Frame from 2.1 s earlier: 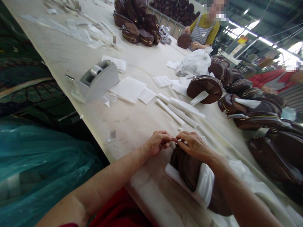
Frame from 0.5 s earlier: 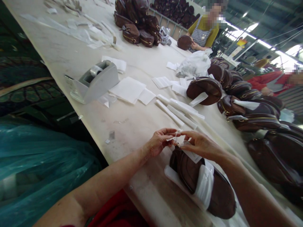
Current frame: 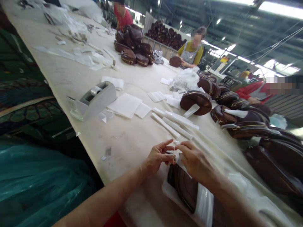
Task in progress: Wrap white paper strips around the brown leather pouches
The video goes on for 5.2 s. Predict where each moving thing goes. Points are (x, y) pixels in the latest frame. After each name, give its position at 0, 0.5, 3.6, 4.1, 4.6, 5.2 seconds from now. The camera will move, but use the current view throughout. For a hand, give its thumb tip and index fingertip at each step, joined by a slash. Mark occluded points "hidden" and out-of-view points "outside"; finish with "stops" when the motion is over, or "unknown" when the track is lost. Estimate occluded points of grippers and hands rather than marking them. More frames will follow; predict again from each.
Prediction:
brown leather pouch: (196, 103) (196, 103) (196, 103) (196, 100) (206, 106) (216, 201)
left hand: (176, 156)/(173, 139) (180, 157)/(178, 146) (207, 149)/(199, 147) (190, 158)/(193, 156) (191, 158)/(194, 155) (209, 147)/(204, 145)
right hand: (182, 156)/(173, 151) (173, 151)/(171, 158) outside (205, 100)/(204, 94) (215, 103)/(214, 102) (265, 218)/(245, 214)

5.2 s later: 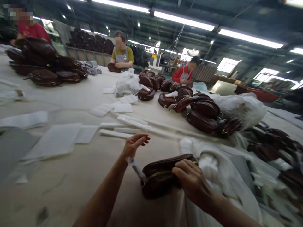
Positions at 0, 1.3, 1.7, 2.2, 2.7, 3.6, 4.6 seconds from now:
brown leather pouch: (168, 175) (163, 194) (152, 174) (139, 167) (135, 167) (147, 174) (180, 187)
folded white paper strip: hidden hidden hidden (137, 121) (160, 122) (158, 150) (170, 165)
folded white paper strip: (134, 123) (134, 123) (134, 123) (140, 121) (159, 121) (165, 127) (165, 127)
left hand: (146, 139)/(146, 139) (169, 182)/(163, 173) (172, 179)/(163, 171) (166, 167)/(162, 166) (165, 167)/(162, 166) (164, 181)/(162, 176) (169, 173)/(169, 158)
right hand: (181, 169)/(174, 175) (174, 185)/(171, 175) (146, 134)/(145, 131) (149, 128)/(148, 127) (163, 128)/(163, 127) (178, 160)/(171, 155) (179, 178)/(177, 164)

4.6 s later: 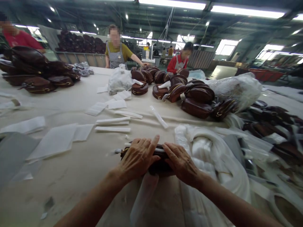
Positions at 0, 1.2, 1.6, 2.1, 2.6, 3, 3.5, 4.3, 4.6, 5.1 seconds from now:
brown leather pouch: (154, 160) (152, 160) (152, 162) (156, 162) (154, 164) (155, 170) (148, 162) (145, 157) stops
folded white paper strip: (157, 148) (159, 153) (158, 154) (160, 154) (162, 155) (167, 161) hidden hidden hidden (153, 136)
long white wrapping strip: hidden (182, 134) (181, 132) (153, 144) (142, 147) (143, 150) (135, 129) (140, 132) (140, 131) (142, 126)
left hand: (157, 155)/(156, 142) (156, 156)/(153, 147) (156, 157)/(152, 148) (159, 160)/(152, 135) (154, 161)/(154, 143) (155, 164)/(154, 153) (144, 139)/(143, 141) (147, 138)/(142, 141) (146, 139)/(143, 142) (142, 133)/(143, 133)
right hand: (167, 158)/(162, 145) (180, 140)/(182, 139) (182, 132)/(183, 136) (162, 147)/(162, 147) (155, 147)/(156, 147) (156, 155)/(156, 153) (154, 174)/(152, 180) (140, 150)/(133, 145) (151, 157)/(145, 158) (145, 163)/(138, 158)

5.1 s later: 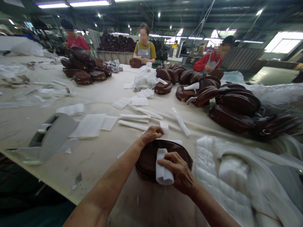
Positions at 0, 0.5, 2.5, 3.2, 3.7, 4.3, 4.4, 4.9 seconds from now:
folded white paper strip: (181, 121) (181, 121) (186, 112) (166, 190) (152, 196) (152, 196) (150, 198) outside
long white wrapping strip: (164, 128) (165, 142) (163, 146) (163, 150) stops
left hand: (162, 135)/(163, 136) (163, 147)/(164, 147) (159, 164)/(164, 162) (159, 178)/(163, 164) (150, 175)/(163, 163) (152, 173)/(161, 166) (152, 173)/(161, 166) (149, 175)/(162, 165)
right hand: (163, 170)/(157, 162) (165, 168)/(156, 163) (188, 122)/(187, 123) (161, 189)/(159, 195) (176, 175)/(167, 166) (179, 197)/(168, 187) (175, 206)/(166, 196) (186, 226)/(173, 214)

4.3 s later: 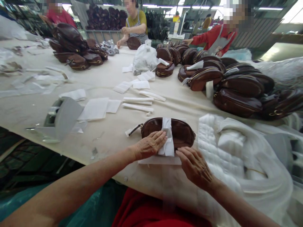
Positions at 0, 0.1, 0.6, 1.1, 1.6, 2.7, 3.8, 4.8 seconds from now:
folded white paper strip: (160, 160) (159, 161) (171, 180) (167, 153) (169, 150) (169, 146) (168, 147) (163, 147)
long white wrapping strip: (167, 125) (167, 126) (168, 126) (166, 126) (167, 124) (167, 124) (168, 126) (168, 133)
left hand: (159, 144)/(166, 139) (159, 144)/(166, 139) (157, 146)/(168, 137) (160, 155)/(168, 136) (162, 148)/(168, 135) (164, 147)/(170, 141) (171, 150)/(169, 147) (169, 151)/(169, 147)
right hand: (183, 160)/(174, 153) (180, 166)/(172, 160) (191, 176)/(179, 170) (174, 153)/(174, 161) (182, 151)/(178, 148) (180, 147)/(171, 145) (181, 151)/(171, 146) (185, 166)/(174, 165)

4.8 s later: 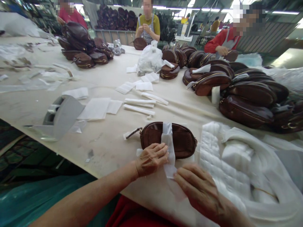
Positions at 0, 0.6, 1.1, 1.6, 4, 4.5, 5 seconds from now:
folded white paper strip: (161, 156) (157, 153) (156, 151) (157, 152) hidden hidden (156, 153)
long white wrapping strip: (168, 142) (168, 136) (167, 129) (167, 128) hidden (167, 128) (169, 132)
left hand: (168, 161)/(168, 156) (161, 165)/(165, 158) (170, 144)/(171, 141) (169, 147)/(171, 138) unknown
right hand: (183, 185)/(172, 181) (168, 129)/(168, 134) (169, 129)/(168, 134) (168, 126)/(169, 131) unknown

